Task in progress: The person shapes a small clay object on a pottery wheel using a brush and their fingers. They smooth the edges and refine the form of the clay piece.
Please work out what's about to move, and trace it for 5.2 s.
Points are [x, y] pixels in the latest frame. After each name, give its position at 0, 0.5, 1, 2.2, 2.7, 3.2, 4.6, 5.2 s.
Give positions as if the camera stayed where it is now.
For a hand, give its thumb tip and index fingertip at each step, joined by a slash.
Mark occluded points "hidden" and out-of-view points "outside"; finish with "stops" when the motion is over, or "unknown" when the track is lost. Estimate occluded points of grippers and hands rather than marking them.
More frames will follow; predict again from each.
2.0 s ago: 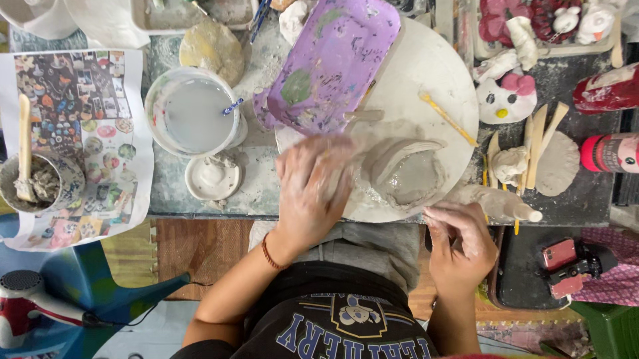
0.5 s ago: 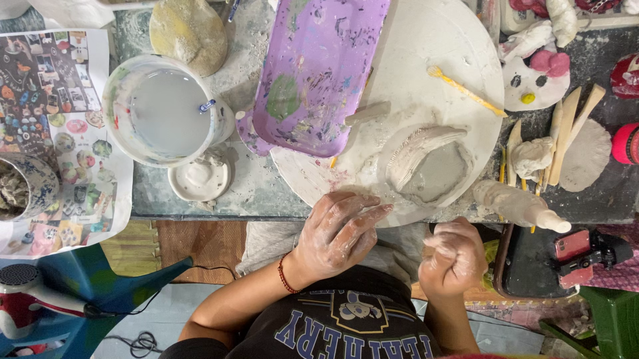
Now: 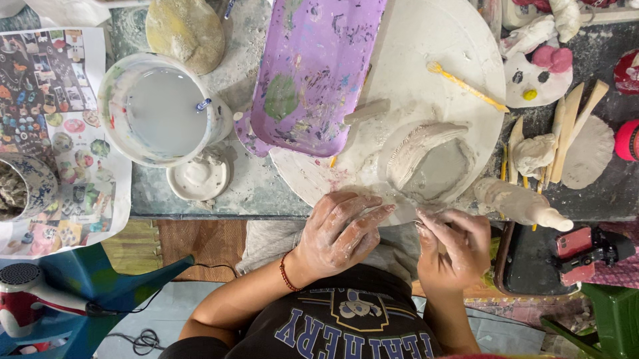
left hand: [373, 225]/[387, 206] [374, 226]/[388, 206] [374, 224]/[388, 206] [375, 225]/[388, 203] [378, 225]/[400, 198] [381, 222]/[399, 198] [382, 223]/[393, 199] [378, 227]/[391, 201]
right hand: [418, 222]/[427, 212] [413, 219]/[419, 214] [409, 208]/[420, 207] [412, 205]/[461, 213] [436, 207]/[454, 196] [427, 197]/[440, 193] [406, 226]/[418, 204] [423, 241]/[424, 206]

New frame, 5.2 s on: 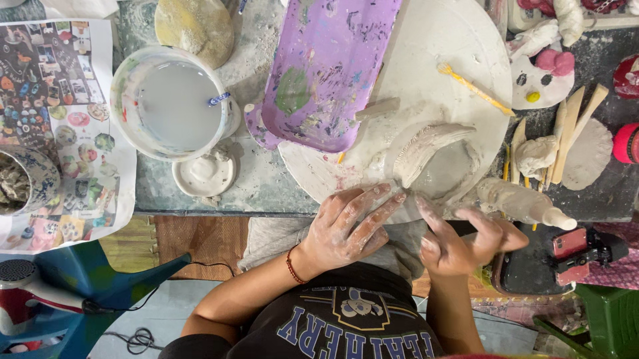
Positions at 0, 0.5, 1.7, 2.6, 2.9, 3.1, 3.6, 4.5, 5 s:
short clay coil: [377, 109] [377, 109] [374, 135] [392, 142] stops
left hand: [382, 224]/[397, 199] [378, 231]/[390, 206] [372, 162]/[366, 149] [393, 247]/[398, 228] [403, 274]/[397, 253] [403, 268]/[407, 248] [400, 268]/[413, 248] [395, 246]/[406, 233] [396, 245]/[405, 231]
right hand: [426, 239]/[427, 205] [424, 241]/[426, 216] [448, 250]/[457, 222] [400, 243]/[428, 238] [387, 262]/[402, 256] [390, 255]/[406, 255] [397, 256]/[407, 264] [420, 230]/[443, 229] [444, 219]/[451, 213]

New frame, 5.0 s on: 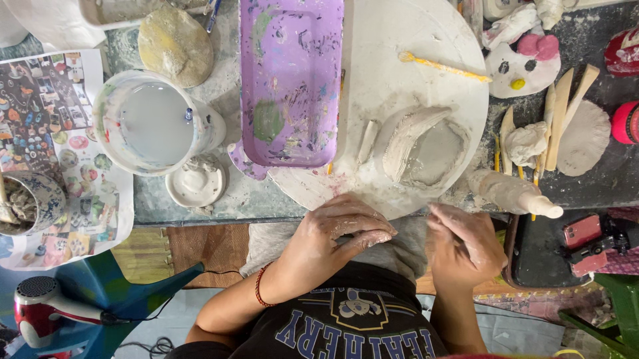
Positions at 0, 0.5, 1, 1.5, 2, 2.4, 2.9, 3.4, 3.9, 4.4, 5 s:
paint-stained purple tray: [292, 76] [292, 76] [292, 76] [292, 76] [292, 76] [292, 76] [292, 76] [292, 76] [292, 76] [311, 58] [316, 51]
left hand: [382, 243]/[389, 229] [384, 241]/[389, 228] [382, 242]/[390, 230] [384, 242]/[389, 229] [385, 242]/[390, 230] [382, 243]/[390, 231] [383, 243]/[390, 231] [383, 241]/[389, 230] [379, 240]/[384, 227] [336, 210]/[345, 193] [323, 210]/[323, 195]
right hand: [435, 214]/[441, 208] [446, 215]/[443, 205] [455, 222]/[449, 201] [442, 217]/[457, 215] [417, 203]/[431, 198] [416, 194]/[459, 199] [418, 198]/[458, 203] [420, 195]/[461, 200] [414, 195]/[454, 195] [449, 215]/[460, 206] [428, 231]/[423, 220]

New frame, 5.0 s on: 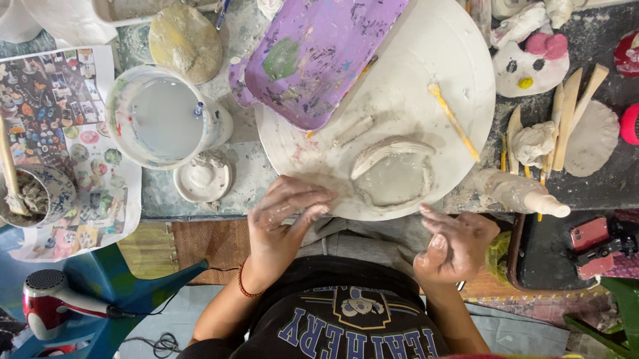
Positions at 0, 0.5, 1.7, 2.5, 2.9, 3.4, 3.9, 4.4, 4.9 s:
clear spray bottle with white nozzle: [520, 192] [520, 192] [520, 192] [440, 250] [432, 253] [459, 252] [518, 200] stops
paint-stained purple tray: [324, 52] [328, 50] [337, 39] stops
left hand: [329, 209]/[329, 194] [323, 209]/[319, 190] [368, 262]/[331, 247] [311, 180]/[280, 185] [302, 175]/[269, 182] [290, 169]/[256, 171] [328, 218]/[278, 221] [383, 269]/[349, 254] [293, 196]/[276, 196]
right hand: [434, 232]/[429, 221] [396, 244]/[395, 235] [379, 272]/[391, 261] [423, 246]/[452, 212] [413, 252]/[438, 210] [447, 244]/[479, 216] [496, 186]/[588, 215] [383, 264]/[395, 261] [410, 216]/[419, 205]

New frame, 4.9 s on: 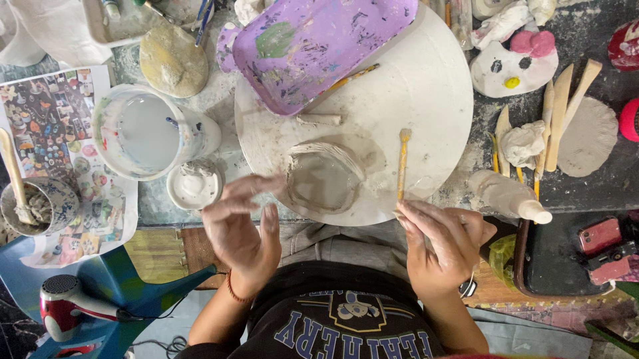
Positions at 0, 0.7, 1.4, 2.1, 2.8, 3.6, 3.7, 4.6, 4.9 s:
yellow-handled brush: [402, 168] [402, 168] [402, 168] [402, 168] [402, 168] [425, 186] [423, 196] [388, 216] [388, 216]
left hand: [275, 201]/[256, 201] [283, 197]/[268, 194] [287, 203]/[276, 202] [292, 194]/[279, 198] [296, 196]/[282, 206] [282, 193]/[280, 193] [280, 193]/[279, 197] [296, 202]/[296, 205] [299, 205]/[298, 208]
right hand: [398, 217]/[404, 206] [366, 201]/[372, 189] [366, 223]/[372, 191] [358, 222]/[368, 188] [367, 229]/[370, 201] [424, 208]/[440, 203] [422, 216]/[436, 204] [377, 231]/[387, 231] [376, 229]/[385, 229]

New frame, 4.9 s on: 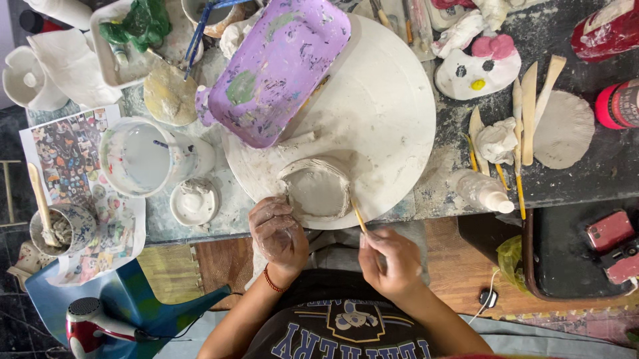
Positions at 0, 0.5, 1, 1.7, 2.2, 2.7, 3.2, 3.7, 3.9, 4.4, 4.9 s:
yellow-handled brush: [360, 220] [371, 213] [366, 221] [361, 222] [362, 219] [365, 207] [353, 219] [367, 229] [385, 233] [351, 199] [336, 187]
paint-stained purple tray: [280, 71] [280, 71] [280, 71] [280, 71] [280, 71] [280, 71] [280, 71] [289, 65] [298, 60] [303, 55] [321, 56]
left hand: [289, 217]/[286, 219] [289, 217]/[287, 220] [290, 216]/[287, 220] [286, 215]/[285, 217] [284, 214]/[283, 217] [281, 215]/[276, 213] [277, 211]/[272, 207] [269, 205]/[266, 200] [255, 202]/[244, 184] [255, 206]/[220, 181] [262, 204]/[234, 176]
right hand: [364, 238]/[371, 236] [368, 231]/[374, 229] [373, 235]/[378, 236] [363, 237]/[368, 236] [368, 236]/[376, 234] [370, 227]/[375, 221] [356, 236]/[358, 236] [374, 246]/[379, 246] [393, 245]/[399, 237] [364, 212]/[364, 197] [351, 196]/[345, 181]

